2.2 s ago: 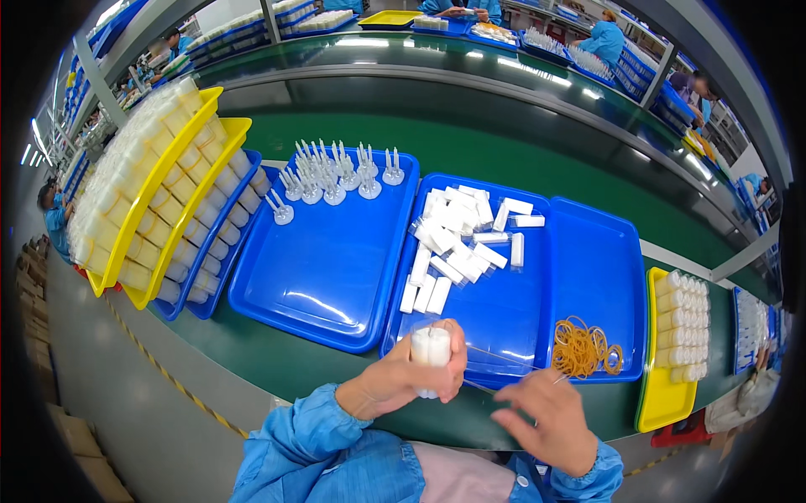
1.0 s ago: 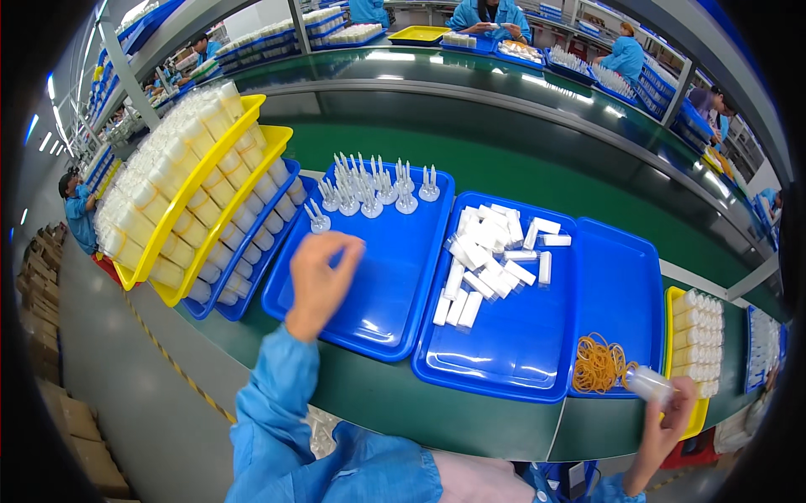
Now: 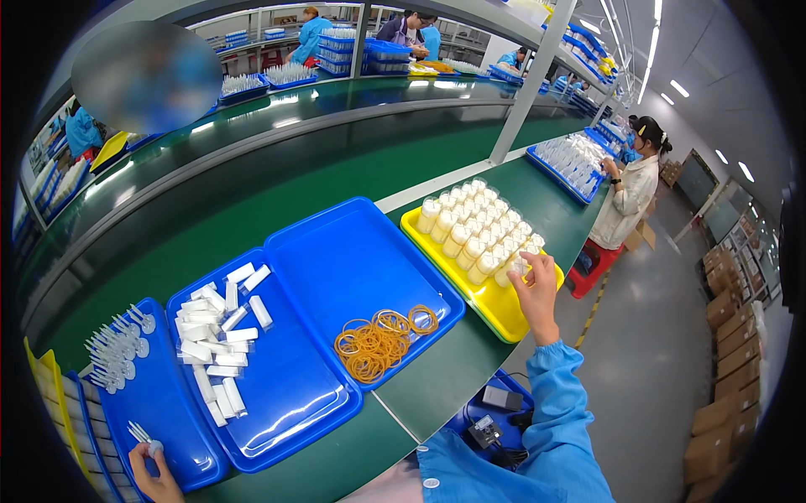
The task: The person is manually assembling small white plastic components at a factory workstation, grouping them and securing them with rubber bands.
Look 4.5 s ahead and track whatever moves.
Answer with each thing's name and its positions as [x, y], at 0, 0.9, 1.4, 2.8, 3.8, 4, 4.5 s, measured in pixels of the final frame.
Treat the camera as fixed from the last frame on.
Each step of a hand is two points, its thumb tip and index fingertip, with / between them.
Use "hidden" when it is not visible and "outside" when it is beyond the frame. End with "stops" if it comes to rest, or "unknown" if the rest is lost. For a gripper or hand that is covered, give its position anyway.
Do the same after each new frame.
bundle of white tubes: [513, 272] [492, 279] stops
clear pronged tube holder: [150, 444] [157, 455] [159, 472] [227, 476] [216, 460] [207, 459] [242, 466]
white sleeved tube: hidden hidden hidden [259, 403] [236, 431] [226, 431] [280, 441]
white sleeved tube: hidden hidden hidden [271, 422] [271, 422] [280, 417] [254, 395]
left hand: [152, 452]/[146, 451] [176, 461]/[163, 460] [182, 476]/[170, 476] [262, 476]/[257, 465] [251, 464]/[238, 456] [237, 463]/[224, 455] [282, 471]/[278, 467]
right hand: [512, 275]/[524, 255] [253, 431]/[215, 411] [283, 440]/[258, 424] [257, 381]/[251, 371] [273, 409]/[261, 385] [290, 409]/[290, 398] [257, 365]/[259, 352]

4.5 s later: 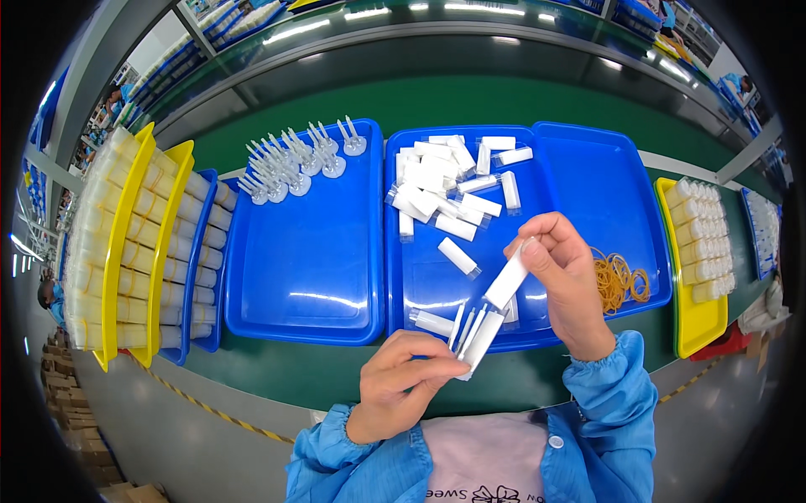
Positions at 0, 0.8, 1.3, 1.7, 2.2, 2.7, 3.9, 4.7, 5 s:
clear pronged tube holder: [458, 362] [368, 330] [340, 325] [432, 376] [461, 395] [486, 394] [471, 377] [489, 380] [487, 391]
white sleeved tube: [508, 279] [366, 295] hidden hidden hidden hidden hidden hidden hidden
white sleeved tube: [433, 323] [433, 323] [477, 287] [514, 253] [504, 306] [529, 337] hidden hidden hidden
white sleeved tube: [510, 308] [510, 308] [510, 308] [510, 308] [510, 308] [510, 308] [517, 275] [524, 321] [522, 341]
left hand: [454, 372]/[461, 368] [369, 336]/[353, 326] [343, 333]/[331, 320] [423, 378]/[423, 369] [450, 399]/[456, 388] [465, 407]/[492, 402] [456, 391]/[478, 380] [464, 399]/[500, 390] [464, 408]/[498, 399]
right hand: [522, 246]/[522, 232] [438, 313]/[433, 277] [455, 301]/[439, 277] [533, 254]/[534, 232] [538, 285]/[523, 271] [545, 328]/[531, 302] [515, 274]/[512, 232] [532, 305]/[527, 290] [522, 328]/[519, 312]

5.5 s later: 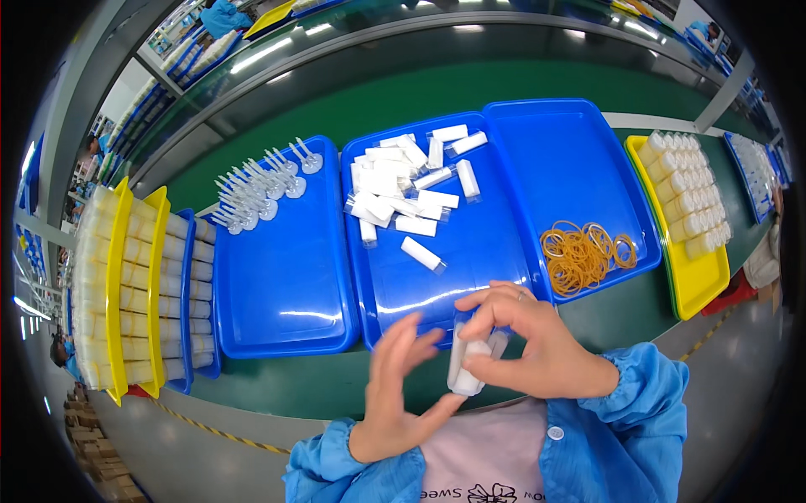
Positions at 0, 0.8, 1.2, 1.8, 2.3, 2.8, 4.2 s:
clear pronged tube holder: [469, 368] [422, 354] [413, 348] [397, 356] [405, 359] [418, 364] [438, 371]
tan rubber band: hidden hidden hidden [622, 225] [619, 222] [596, 208] [596, 208]
tan rubber band: hidden hidden hidden hidden hidden [628, 242] [468, 345]
left hand: [458, 389]/[417, 322] [462, 371]/[454, 344] [452, 364]/[444, 338] [438, 370]/[424, 344] [446, 378]/[435, 345] [461, 387]/[450, 326] [459, 366]/[436, 308]
right hand: [473, 366]/[470, 342] [517, 328]/[504, 314] [529, 304]/[527, 283] [637, 222]/[639, 218] [630, 214]/[632, 188] [615, 229]/[619, 198] [481, 380]/[456, 318]

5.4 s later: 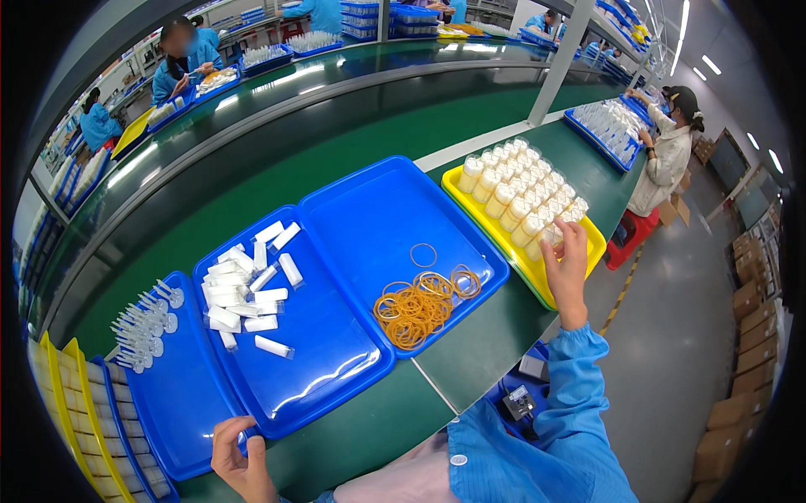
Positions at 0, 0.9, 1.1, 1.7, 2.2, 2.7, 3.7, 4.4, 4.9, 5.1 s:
clear pronged tube holder: [167, 321] [167, 321] [167, 321] [167, 321] [167, 321] [170, 322] [307, 450] [322, 446] [259, 438] [256, 434]
white sleeved tube: hidden hidden hidden hidden [296, 347] [308, 338] [326, 359] [328, 423] [247, 411] [244, 408]
left hand: [255, 437]/[246, 421] [248, 436]/[242, 426] [248, 441]/[243, 430] [256, 447]/[247, 435] [222, 473]/[211, 463] [181, 328]/[175, 316] [313, 459]/[300, 442] [326, 451]/[313, 436] [261, 445]/[249, 436] [260, 441]/[247, 433]
right hand: [549, 243]/[555, 222] [567, 254]/[555, 236] [565, 252]/[553, 232] [289, 349]/[256, 313] [317, 376]/[291, 357] [320, 337]/[299, 327] [331, 339]/[321, 325] [323, 405]/[316, 392] [323, 352]/[296, 343] [318, 339]/[294, 334]

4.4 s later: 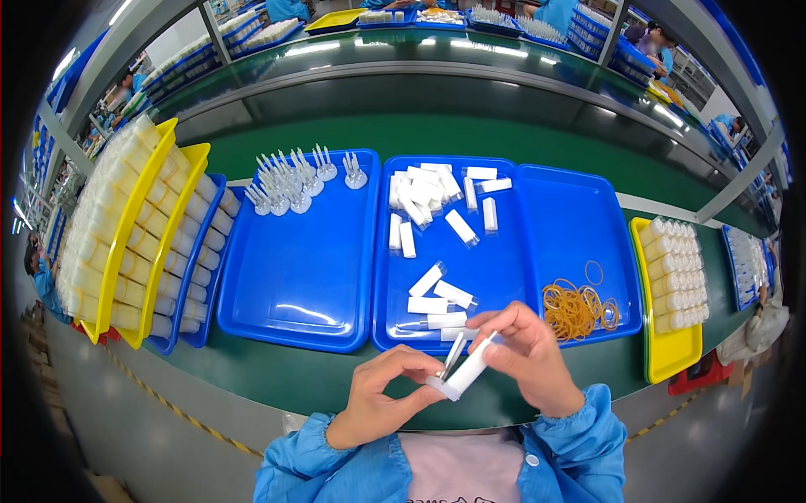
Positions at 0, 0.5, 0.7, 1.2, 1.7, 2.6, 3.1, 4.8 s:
clear pronged tube holder: [445, 384] [388, 345] [382, 339] [427, 358] [434, 370] [438, 378] [399, 353] [436, 371]
white sleeved tube: [471, 366] [395, 314] [389, 309] [454, 335] [460, 351] hidden hidden hidden
white sleeved tube: [453, 294] [453, 294] [455, 282] [482, 274] [472, 307] [461, 342] [411, 325] hidden
left hand: [440, 390]/[441, 370] [385, 352]/[375, 337] [382, 347]/[372, 333] [422, 364]/[429, 353] [421, 379]/[443, 370] [419, 390]/[438, 382] [398, 358]/[390, 344] [426, 383]/[441, 369]
right hand: [486, 347]/[484, 332] [475, 301]/[459, 280] [478, 288]/[460, 271] [497, 258]/[488, 260] [484, 286]/[476, 293] [467, 325]/[464, 325] [409, 245]/[404, 223] [496, 263]/[490, 255]

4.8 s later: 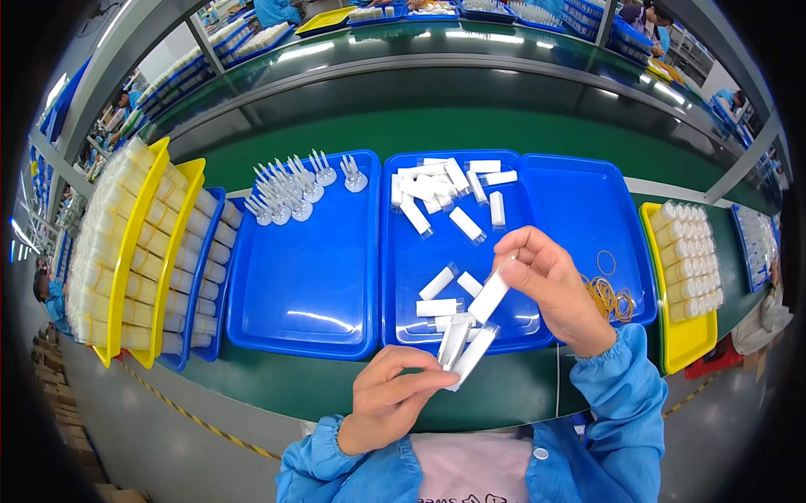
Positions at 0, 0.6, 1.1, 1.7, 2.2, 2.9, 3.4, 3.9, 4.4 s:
clear pronged tube holder: [447, 376] [453, 385] [419, 364] [414, 367] [447, 379] [449, 385] [458, 378] [462, 384] [445, 384]
white sleeved tube: [491, 294] [486, 317] [432, 332] hidden hidden hidden hidden hidden hidden
white sleeved tube: [471, 284] [471, 284] [471, 284] [499, 272] [481, 309] [478, 331] hidden hidden hidden
left hand: [438, 387]/[452, 374] [435, 393]/[458, 382] [412, 365]/[404, 352] [408, 370]/[410, 359] [426, 394]/[454, 383] [429, 399]/[456, 393] [456, 395]/[435, 325] [452, 383]/[483, 354] [438, 371]/[467, 363]
right hand: [504, 262]/[497, 254] [491, 286]/[490, 283] [470, 307]/[464, 288] [512, 246]/[498, 255] [484, 273]/[480, 286] [477, 304]/[475, 313] [459, 365]/[463, 353] [470, 405]/[459, 339] [544, 342]/[537, 282]

